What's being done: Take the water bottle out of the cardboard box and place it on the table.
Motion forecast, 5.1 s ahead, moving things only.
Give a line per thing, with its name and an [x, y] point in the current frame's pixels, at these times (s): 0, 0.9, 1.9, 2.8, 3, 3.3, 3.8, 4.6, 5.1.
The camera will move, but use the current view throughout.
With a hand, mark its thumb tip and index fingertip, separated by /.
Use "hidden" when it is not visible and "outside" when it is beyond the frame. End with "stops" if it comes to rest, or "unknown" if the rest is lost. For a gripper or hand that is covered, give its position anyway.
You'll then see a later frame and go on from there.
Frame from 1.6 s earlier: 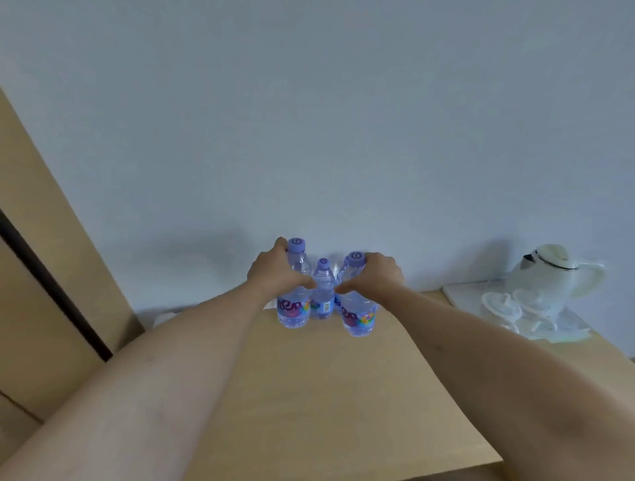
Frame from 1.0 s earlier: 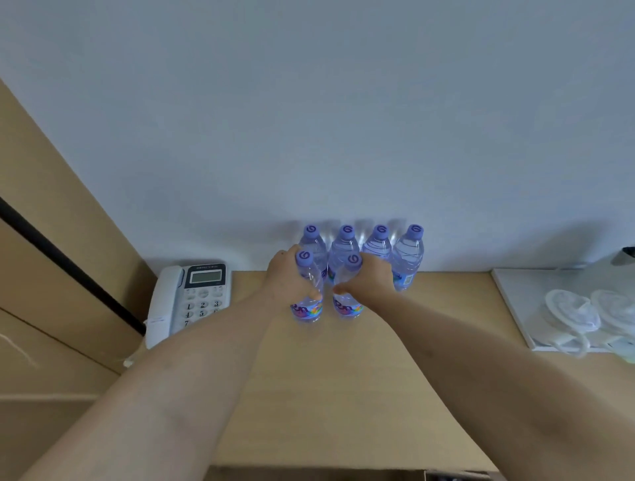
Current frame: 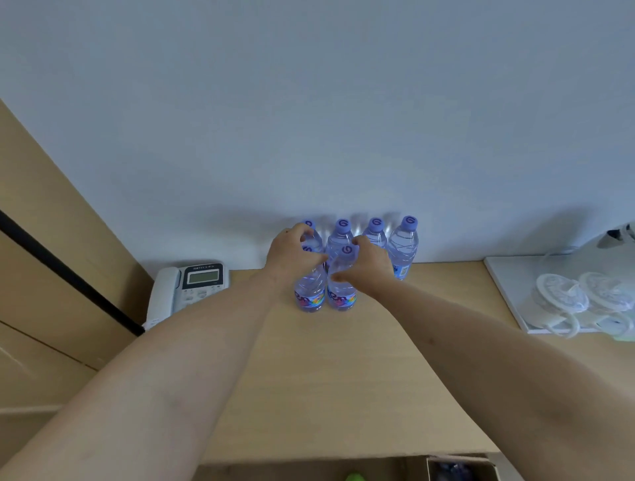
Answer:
clear water bottle with blue cap: [342, 280] [335, 264] stops
left hand: [326, 260]/[313, 235] [623, 394]/[599, 312] outside outside outside outside outside outside outside
right hand: [331, 275]/[351, 248] [597, 446]/outside outside outside outside outside outside outside outside

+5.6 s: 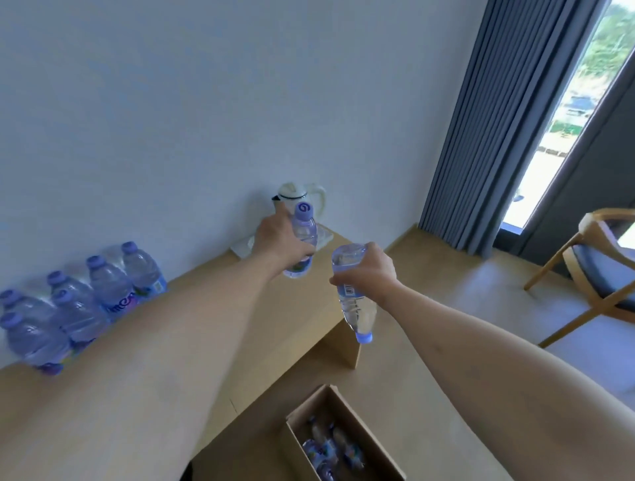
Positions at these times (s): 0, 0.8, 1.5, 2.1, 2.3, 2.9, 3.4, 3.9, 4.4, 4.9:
clear water bottle with blue cap: [301, 241] [107, 284] [118, 286] [128, 297] [129, 297] [126, 304] stops
clear water bottle with blue cap: [353, 293] [190, 299] [188, 265] [173, 261] [173, 272] [156, 289] stops
left hand: [312, 247]/[290, 221] [123, 280]/[102, 254] [132, 285]/[105, 269] [126, 292]/[114, 273] [122, 289]/[114, 273] [112, 304]/[109, 275] [105, 293]/[111, 272] [123, 288]/[120, 259] [235, 291]/[225, 247] [347, 308]/[340, 270]
right hand: [333, 279]/[355, 258] [161, 294]/[186, 261] [188, 248]/[193, 256] [158, 288]/[156, 273] [162, 297]/[161, 281] [150, 307]/[154, 290] [152, 299]/[160, 291] [152, 296]/[170, 264] [241, 313]/[265, 262] [354, 334]/[375, 287]

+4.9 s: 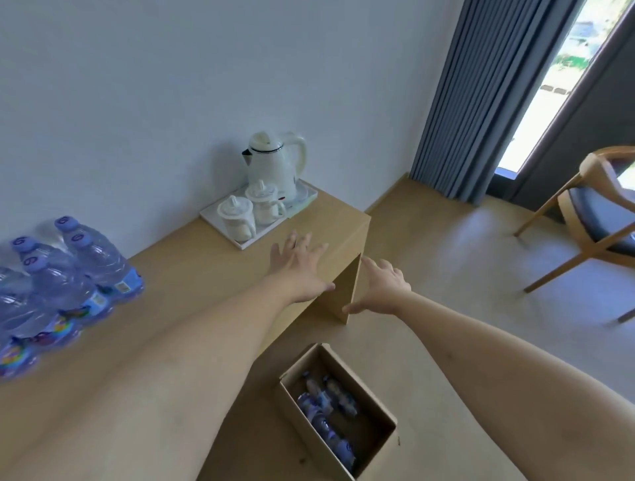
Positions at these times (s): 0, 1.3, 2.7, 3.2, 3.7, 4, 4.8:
clear water bottle with blue cap: [310, 409] [310, 409] [319, 404] [331, 379] [360, 305] [303, 265] outside
clear water bottle with blue cap: [336, 444] [336, 444] [343, 436] [358, 393] [400, 309] [358, 260] [74, 304]
left hand: [334, 282]/[324, 238] [328, 410]/[328, 385] [319, 407]/[326, 405] [336, 381]/[341, 374] [376, 298]/[373, 289] [327, 250]/[319, 242] outside
right hand: [343, 310]/[365, 254] [332, 434]/[344, 416] [330, 438]/[341, 426] [344, 397]/[360, 386] [379, 315]/[403, 298] [332, 271]/[360, 242] [47, 334]/[84, 280]

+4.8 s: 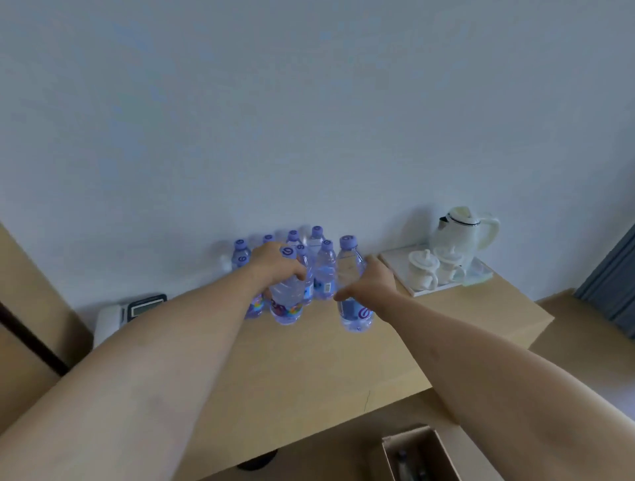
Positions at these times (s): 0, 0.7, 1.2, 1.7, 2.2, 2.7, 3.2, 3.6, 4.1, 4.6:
clear water bottle with blue cap: [287, 288] [245, 307] [252, 306] [249, 298] stops
clear water bottle with blue cap: [352, 285] [284, 299] [279, 299] [280, 292] stops
left hand: [307, 274]/[298, 271] [259, 296]/[246, 290] [267, 295]/[254, 284] [269, 280]/[251, 262] [375, 282]/[358, 252] [534, 371]/[508, 335] [523, 435]/[498, 411] [466, 479]/[450, 461] outside/[412, 471] outside
right hand: [332, 297]/[355, 272] [275, 316]/[287, 289] [271, 319]/[284, 287] [279, 309]/[297, 278] [374, 316]/[403, 279] [522, 406]/[553, 378] [526, 475]/[546, 452] outside outside outside

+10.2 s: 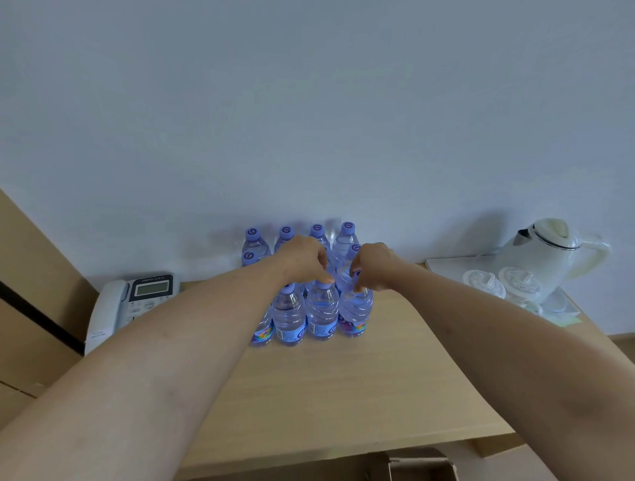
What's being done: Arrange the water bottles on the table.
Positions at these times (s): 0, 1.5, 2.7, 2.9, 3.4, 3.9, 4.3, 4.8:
left hand: [329, 279]/[321, 271] [330, 278]/[315, 271] [300, 264]/[291, 265] [301, 264]/[291, 266] [297, 270]/[288, 271] [290, 268]/[280, 270] [283, 270]/[274, 273] [243, 260]/[242, 260]
right hand: [355, 288]/[355, 279] [358, 289]/[358, 279] [323, 289]/[326, 279] [311, 288]/[334, 280] [320, 286]/[330, 283] [323, 289]/[330, 277] [312, 295]/[323, 279] [276, 292]/[288, 283]

